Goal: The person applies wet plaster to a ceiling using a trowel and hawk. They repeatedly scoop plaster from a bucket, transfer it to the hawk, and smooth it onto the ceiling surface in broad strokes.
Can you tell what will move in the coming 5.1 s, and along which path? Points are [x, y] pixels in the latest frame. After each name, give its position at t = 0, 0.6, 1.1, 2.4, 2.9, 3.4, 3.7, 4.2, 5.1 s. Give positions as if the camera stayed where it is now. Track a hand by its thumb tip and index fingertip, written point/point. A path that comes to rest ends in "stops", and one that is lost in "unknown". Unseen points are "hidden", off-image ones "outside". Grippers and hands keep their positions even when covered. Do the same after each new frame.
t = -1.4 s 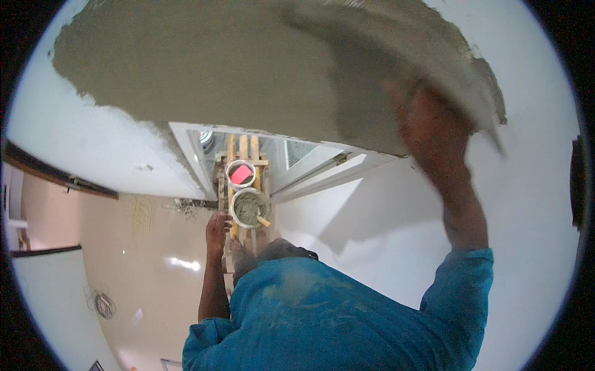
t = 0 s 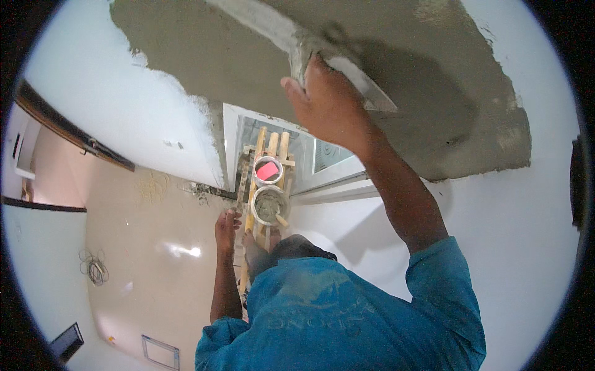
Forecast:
long plastering trowel: [307, 45] [309, 115] [240, 26] [431, 172] [359, 130] [339, 148] [356, 133] [478, 88] [390, 154]
left hand: [230, 211]/[237, 212] outside outside [195, 232]/[277, 208] [203, 219]/[235, 221] [200, 213]/[226, 218] [201, 211]/[224, 216] [211, 200]/[233, 205] [214, 205]/[235, 213]
right hand: [288, 85]/[307, 78] [311, 151]/[324, 138] [204, 56]/[229, 46] [415, 195]/[424, 179] [355, 147]/[365, 135] [333, 170]/[343, 158] [353, 156]/[363, 147] [461, 103]/[477, 100] [388, 171]/[399, 162]

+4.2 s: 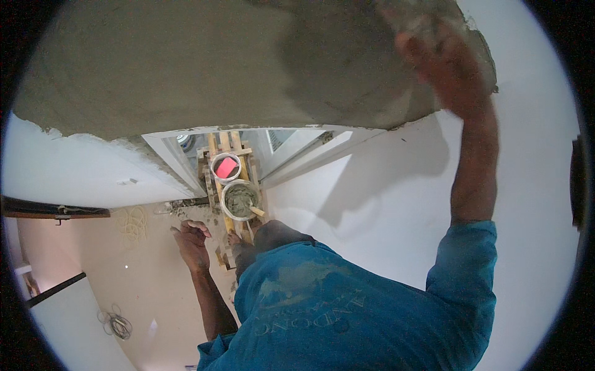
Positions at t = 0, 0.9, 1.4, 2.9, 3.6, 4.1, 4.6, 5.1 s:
long plastering trowel: [414, 17] [334, 116] [309, 133] [93, 153] [148, 137] [106, 85] hidden [56, 126]
left hand: [171, 230]/[194, 225] [176, 234]/[198, 232] [179, 233]/[202, 233] [176, 268]/[194, 257] [186, 286]/[199, 273] [182, 281]/[196, 269] [181, 282]/[194, 269] [192, 303]/[203, 289]
right hand: [394, 41]/[417, 32] [337, 136]/[347, 122] [309, 155]/[314, 142] [105, 202]/[120, 184] [166, 169]/[168, 145] [112, 122]/[126, 100] [67, 53]/[101, 14] [58, 163]/[58, 144]

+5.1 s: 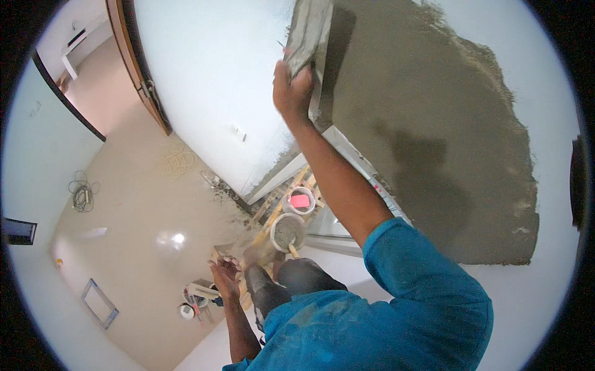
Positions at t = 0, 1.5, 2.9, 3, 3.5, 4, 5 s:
long plastering trowel: [309, 45] [357, 32] [342, 97] [353, 95] [335, 98] [347, 100] [384, 32]
left hand: [208, 262]/[228, 261] [323, 19]/[333, 24] [317, 98]/[337, 99] [332, 109]/[339, 96] [309, 101]/[328, 98] [335, 117]/[331, 98] [370, 18]/[365, 33]
right hand: [281, 61]/[288, 52] [322, 55]/[338, 47] [333, 121]/[341, 115] [343, 128]/[350, 120] [327, 120]/[330, 114] [343, 127]/[351, 114] [348, 60]/[361, 45]

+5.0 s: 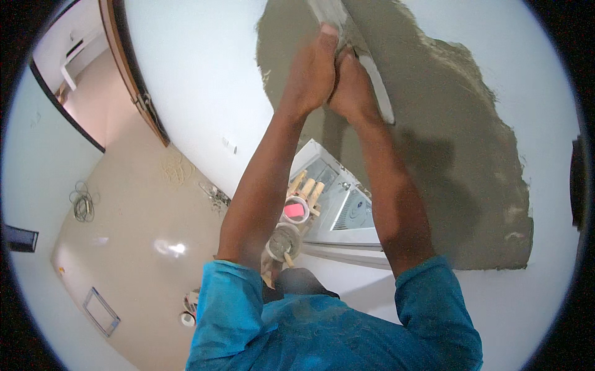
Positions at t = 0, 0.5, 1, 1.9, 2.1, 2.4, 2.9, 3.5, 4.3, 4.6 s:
long plastering trowel: [351, 42] [400, 125] [306, 101] [447, 165] [354, 166] [328, 140] [428, 123] [411, 226] [391, 180] [350, 189]
left hand: [330, 30]/[334, 45] [390, 161]/[371, 124] [259, 106]/[281, 96] [431, 199]/[436, 151] [325, 176]/[330, 151] [286, 145]/[303, 133] [420, 136]/[409, 99] [407, 236]/[395, 204] [359, 200]/[368, 178] [326, 195]/[333, 185]
right hand: [318, 74]/[332, 56] [372, 177]/[387, 153] [283, 114]/[295, 110] [376, 169]/[377, 160] [344, 192]/[351, 182] [315, 155]/[325, 148] [377, 141]/[396, 130] [396, 235]/[412, 224] [374, 205]/[385, 201] [344, 208]/[350, 201]

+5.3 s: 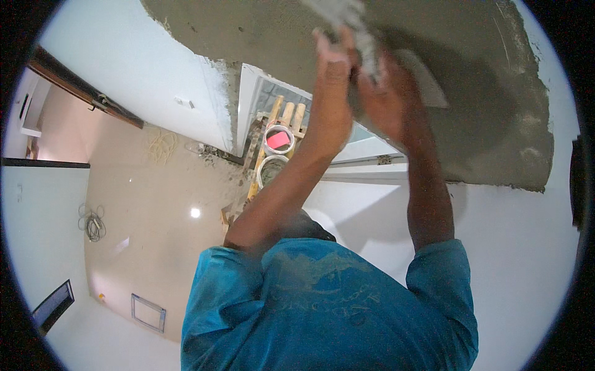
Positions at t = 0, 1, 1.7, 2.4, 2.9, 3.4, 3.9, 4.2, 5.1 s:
long plastering trowel: [372, 42] [365, 46] [358, 144] [390, 117] [355, 131] [447, 101] [411, 165] [396, 153] [398, 150]
left hand: [335, 60]/[343, 36] [342, 77]/[326, 42] [330, 153]/[341, 140] [370, 131]/[378, 116] [274, 156]/[272, 146] [242, 165]/[245, 160] [227, 171]/[228, 167] [221, 175]/[220, 172] [227, 180]/[224, 178]
right hand: [360, 72]/[374, 60] [352, 88]/[371, 72] [350, 163]/[361, 146] [383, 141]/[394, 130] [347, 147]/[360, 137] [430, 134]/[445, 128] [406, 181]/[421, 168] [390, 166]/[400, 158] [391, 167]/[400, 160]

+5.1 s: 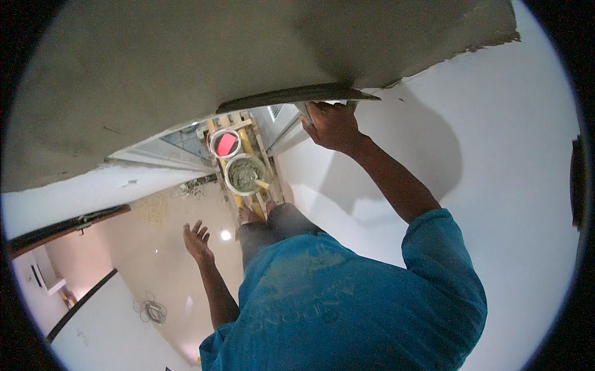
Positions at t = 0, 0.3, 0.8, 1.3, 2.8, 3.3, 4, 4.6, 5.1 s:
long plastering trowel: [299, 96] [339, 55] [455, 55] [381, 72] [421, 3] [229, 64] [402, 41] [239, 12] [124, 78]
left hand: [187, 227]/[188, 223] [190, 216]/[191, 212] [185, 207]/[188, 201] [174, 219]/[177, 214] [164, 232]/[166, 232] [169, 226]/[169, 223] [165, 238]/[164, 237] [165, 248]/[167, 249] [164, 234]/[166, 228]
right hand: [302, 120]/[310, 105] [345, 81]/[359, 56] [443, 67]/[423, 64] [370, 82]/[358, 80] [420, 27]/[430, 22] [242, 91]/[259, 45] [385, 71]/[396, 66] [262, 60]/[291, 29] [131, 111]/[150, 73]

